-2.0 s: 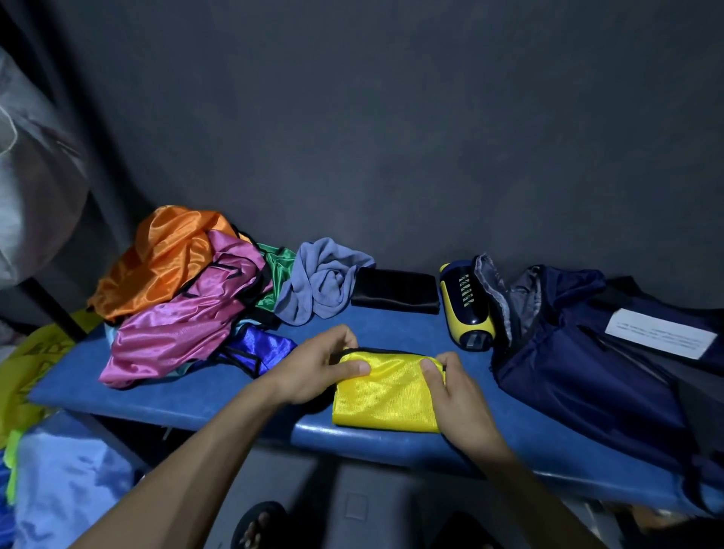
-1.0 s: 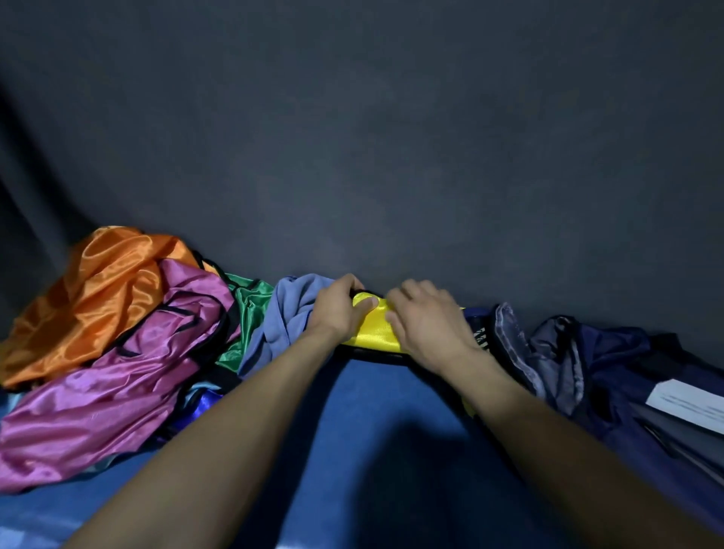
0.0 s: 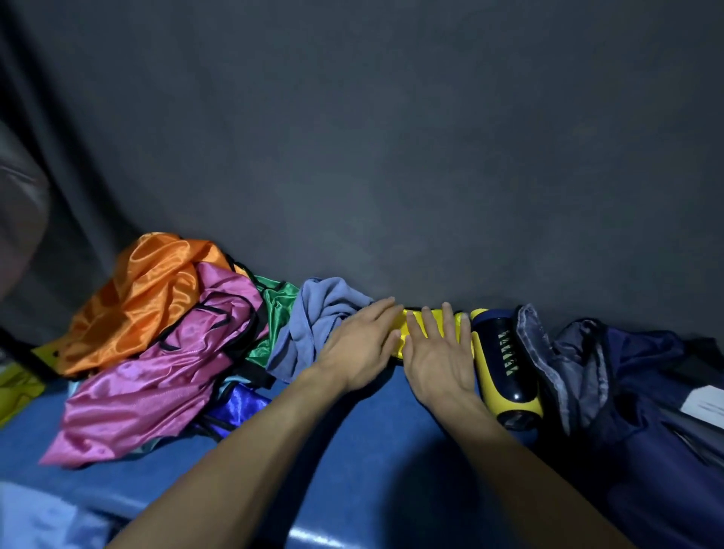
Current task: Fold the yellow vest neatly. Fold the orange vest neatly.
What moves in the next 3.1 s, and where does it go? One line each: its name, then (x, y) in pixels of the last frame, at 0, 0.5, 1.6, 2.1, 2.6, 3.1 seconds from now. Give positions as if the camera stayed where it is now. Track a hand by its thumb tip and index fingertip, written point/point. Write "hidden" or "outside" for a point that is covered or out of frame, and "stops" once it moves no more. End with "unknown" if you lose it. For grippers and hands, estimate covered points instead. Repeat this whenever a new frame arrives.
yellow satin vest: (421, 328) (404, 370) (404, 370) (404, 370) hidden hidden
orange satin vest with black trim: (141, 297) (144, 282) (130, 169) (288, 356) (393, 401) (571, 466)
left hand: (395, 330)/(398, 305) (186, 310)/(174, 284) unknown
right hand: (409, 333)/(412, 312) (327, 335)/(332, 324) (124, 271)/(121, 260) (496, 223)/(462, 225) (713, 108)/(710, 167) unknown

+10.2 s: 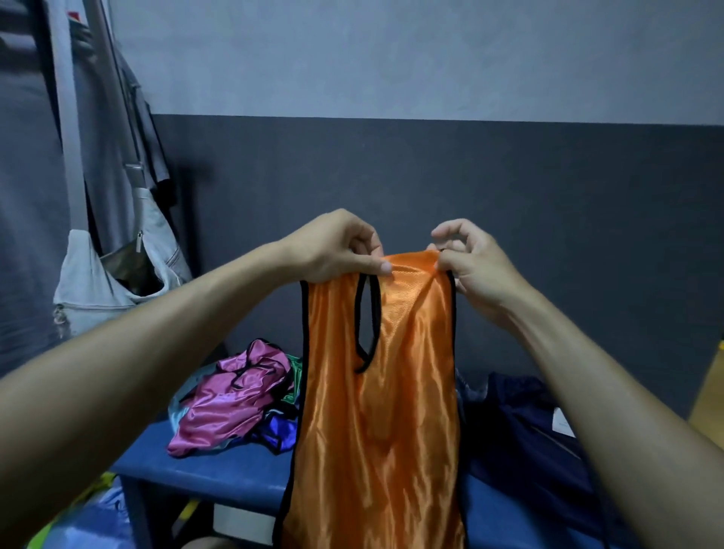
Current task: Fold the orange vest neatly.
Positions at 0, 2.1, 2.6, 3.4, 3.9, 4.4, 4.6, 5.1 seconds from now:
orange satin vest with black trim: (379, 413) (369, 470) (379, 480) (387, 464) (391, 438) (393, 425) (386, 424) (382, 402)
right hand: (437, 263)/(431, 241) (467, 329)/(465, 329) (465, 352)/(506, 347) (484, 328)/(524, 322) (504, 309)/(499, 298) (508, 299)/(524, 308) (502, 288)/(518, 297) (399, 244)/(406, 249)

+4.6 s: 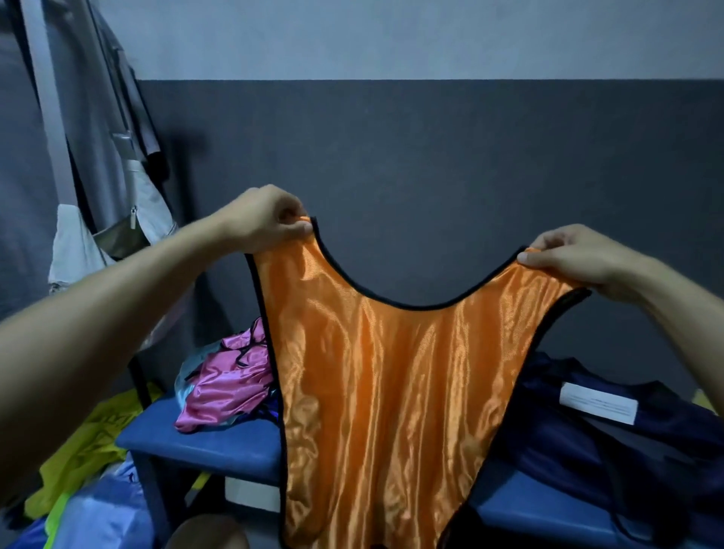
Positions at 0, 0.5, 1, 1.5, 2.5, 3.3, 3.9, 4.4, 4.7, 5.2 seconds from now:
orange satin vest with black trim: (394, 402) (390, 380) (385, 386) (395, 387) (371, 378) (382, 380) (377, 391) (371, 360) (381, 360) (391, 361)
left hand: (312, 226)/(296, 234) (402, 214)/(381, 228) (381, 210)/(400, 222) (404, 240)/(409, 227) (410, 212)/(403, 217) (356, 238)/(356, 247) (386, 230)/(369, 228) (394, 276)/(363, 264) (387, 280)/(372, 289) (365, 299)/(383, 298)
right hand: (516, 261)/(532, 270) (407, 214)/(414, 218) (381, 203)/(393, 225) (400, 226)/(402, 237) (429, 239)/(431, 236) (408, 235)/(389, 258) (421, 216)/(410, 182) (399, 167)/(397, 179) (415, 186)/(401, 185) (424, 166)/(422, 173)

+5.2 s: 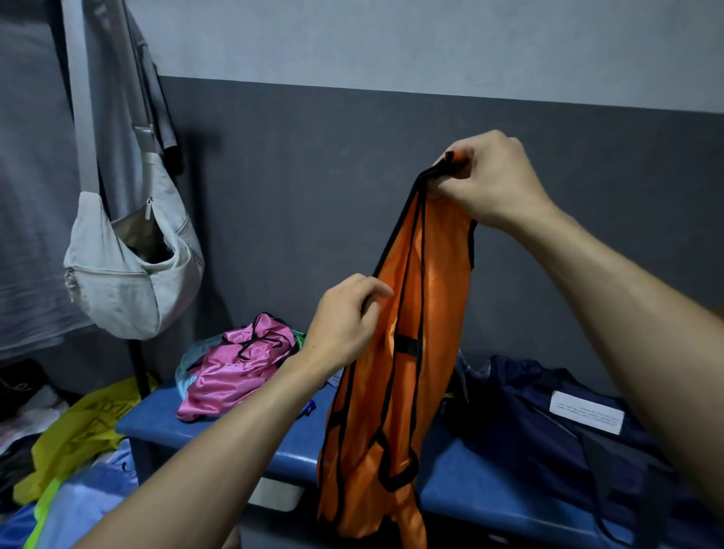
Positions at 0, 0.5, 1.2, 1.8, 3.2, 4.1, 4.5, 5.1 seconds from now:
orange satin vest with black trim: (398, 357) (409, 351) (397, 344) (382, 347) (359, 421) (345, 417) (352, 411) (342, 424)
left hand: (375, 298)/(392, 298) (393, 302)/(374, 326) (319, 382)/(304, 382) (293, 369)/(300, 366) (274, 434)/(279, 421) (300, 430)/(305, 427) (297, 434)/(308, 427) (282, 426)/(272, 397)
right hand: (440, 176)/(437, 183) (437, 167)/(449, 179) (486, 195)/(481, 197) (511, 347)/(511, 345) (476, 452)/(474, 457) (371, 396)/(373, 371) (319, 418)/(322, 423) (321, 394)/(332, 412)

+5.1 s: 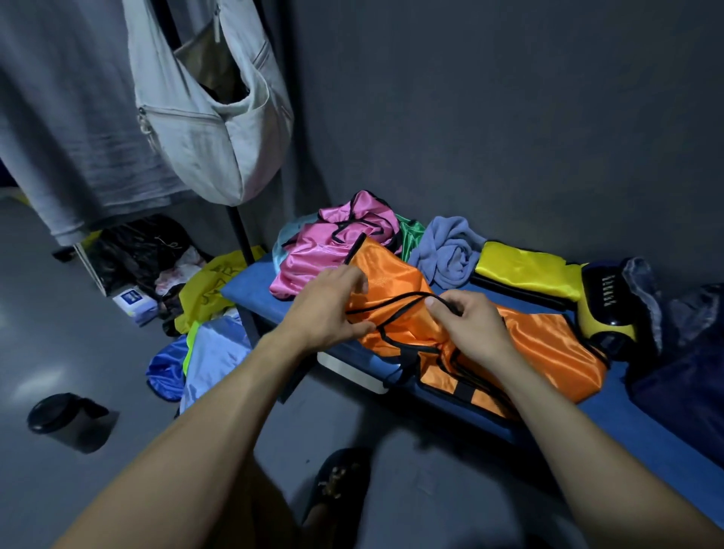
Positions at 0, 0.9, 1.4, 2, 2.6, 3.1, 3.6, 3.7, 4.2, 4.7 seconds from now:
orange satin vest with black trim: (452, 340) (458, 333) (461, 330) (458, 334) (453, 338) (451, 336) (459, 322) (460, 322) (455, 325) (453, 329)
left hand: (375, 326)/(366, 291) (340, 291)/(350, 291) (387, 314)/(356, 287) (360, 294)/(360, 286) (346, 273)/(357, 259) (364, 260)/(374, 265) (359, 248)/(368, 240) (359, 249)/(369, 237) (360, 244)/(364, 249) (353, 257)/(359, 237)
right hand: (428, 298)/(440, 322) (392, 307)/(390, 292) (393, 290)/(404, 296) (415, 288)/(424, 290) (413, 294)/(412, 292) (369, 311)/(365, 262) (351, 295)/(371, 265) (370, 279)/(378, 278) (394, 255)/(388, 273) (388, 256)/(386, 262)

